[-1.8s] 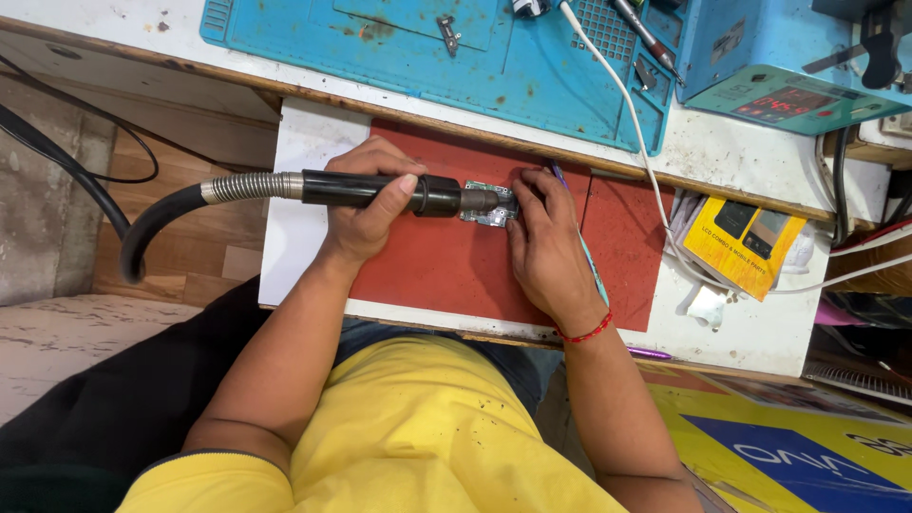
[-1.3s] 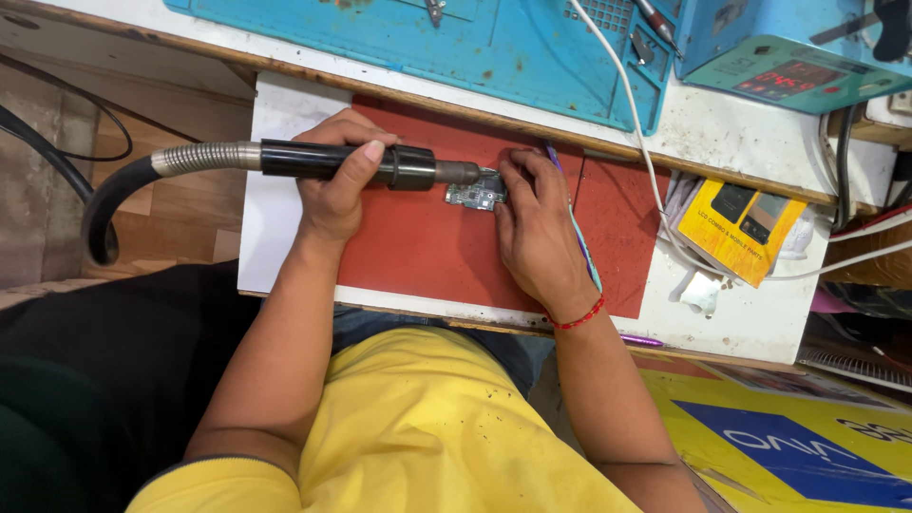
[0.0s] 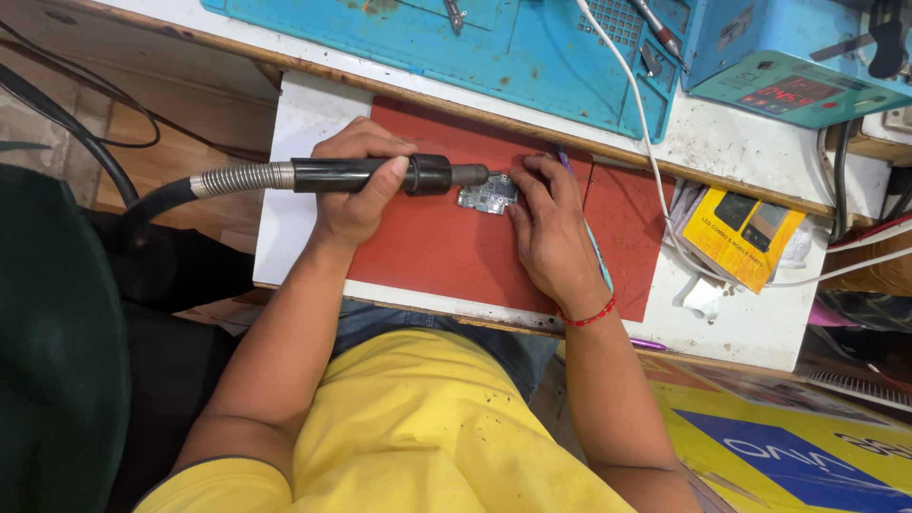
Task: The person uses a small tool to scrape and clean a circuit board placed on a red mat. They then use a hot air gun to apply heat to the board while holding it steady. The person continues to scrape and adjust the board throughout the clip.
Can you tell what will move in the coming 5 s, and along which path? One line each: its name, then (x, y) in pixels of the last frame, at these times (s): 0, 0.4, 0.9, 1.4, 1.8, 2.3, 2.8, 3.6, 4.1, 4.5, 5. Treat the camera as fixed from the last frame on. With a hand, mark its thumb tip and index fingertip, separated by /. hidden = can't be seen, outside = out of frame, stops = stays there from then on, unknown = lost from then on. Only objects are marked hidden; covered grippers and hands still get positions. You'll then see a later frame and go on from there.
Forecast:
black hot air gun: (363, 175) (364, 177) (359, 193) (359, 210) (322, 201) (303, 174) (328, 194) (328, 210) (323, 214) (314, 207) (317, 215)
small circuit board: (487, 194) (487, 192) (483, 199) (484, 197) (467, 195) (444, 186) (442, 188) (450, 185) (448, 184) (449, 190) (446, 199)
left hand: (406, 167)/(411, 160) (408, 171)/(412, 167) (400, 185)/(405, 171) (400, 201)/(406, 189) (357, 191)/(371, 187) (340, 166)/(354, 160) (368, 196)/(369, 169) (365, 208)/(370, 188) (362, 213)/(365, 188) stops
right hand: (511, 208)/(513, 170) (511, 207)/(511, 169) (507, 213)/(508, 176) (508, 217)/(509, 180) (491, 216)/(494, 178) (468, 203)/(468, 165) (468, 205)/(471, 167) (476, 200)/(478, 162) (475, 203)/(477, 165) (477, 207)/(483, 167) (478, 214)/(477, 176)

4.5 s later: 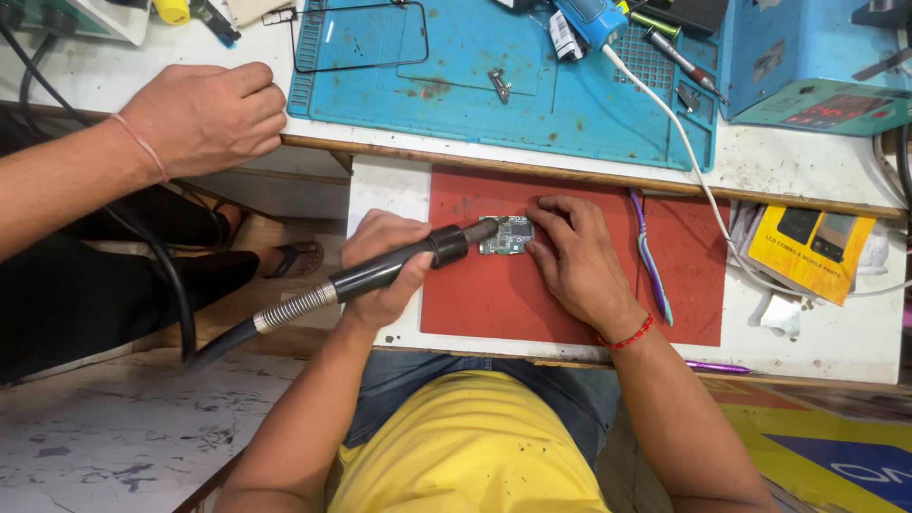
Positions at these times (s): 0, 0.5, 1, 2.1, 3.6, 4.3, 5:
right hand: (531, 246)/(533, 209) (533, 253)/(529, 219) (568, 234)/(581, 185) (536, 250)/(531, 216) stops

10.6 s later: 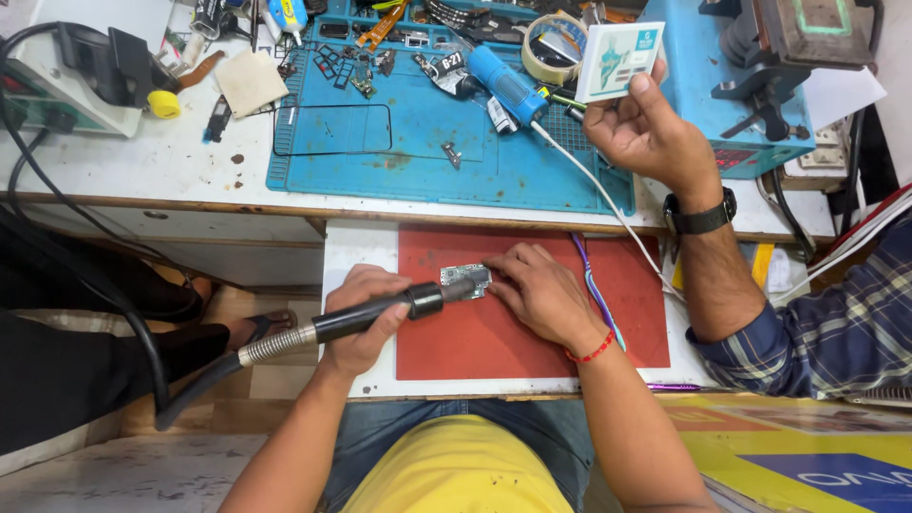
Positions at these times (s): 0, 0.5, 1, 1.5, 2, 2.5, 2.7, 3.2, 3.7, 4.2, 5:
black hot air gun: (372, 313) (362, 308) (367, 314) (378, 326) (377, 333) (381, 331) (380, 330) (383, 334) (381, 333) (378, 331) (367, 317)

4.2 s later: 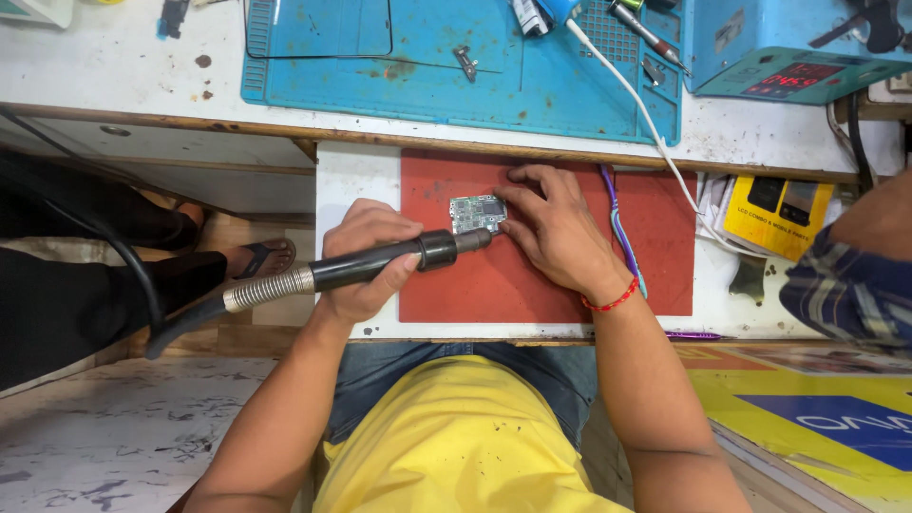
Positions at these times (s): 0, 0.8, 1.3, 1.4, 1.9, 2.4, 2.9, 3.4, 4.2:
black hot air gun: (378, 264) (365, 248) (360, 236) (376, 250) (377, 238) (354, 248) (345, 238) (350, 253) (360, 257)
left hand: (411, 250)/(409, 228) (410, 246)/(405, 222) (402, 231)/(398, 210) (410, 235)/(406, 212) (415, 230)/(413, 209) (391, 241)/(392, 221) (385, 229)/(384, 209) (392, 243)/(388, 221) (398, 243)/(394, 222)
right hand: (505, 228)/(499, 190) (509, 226)/(504, 190) (513, 218)/(504, 184) (513, 216)/(506, 182) (521, 214)/(515, 180) (502, 220)/(495, 185) (506, 216)/(491, 183) stops

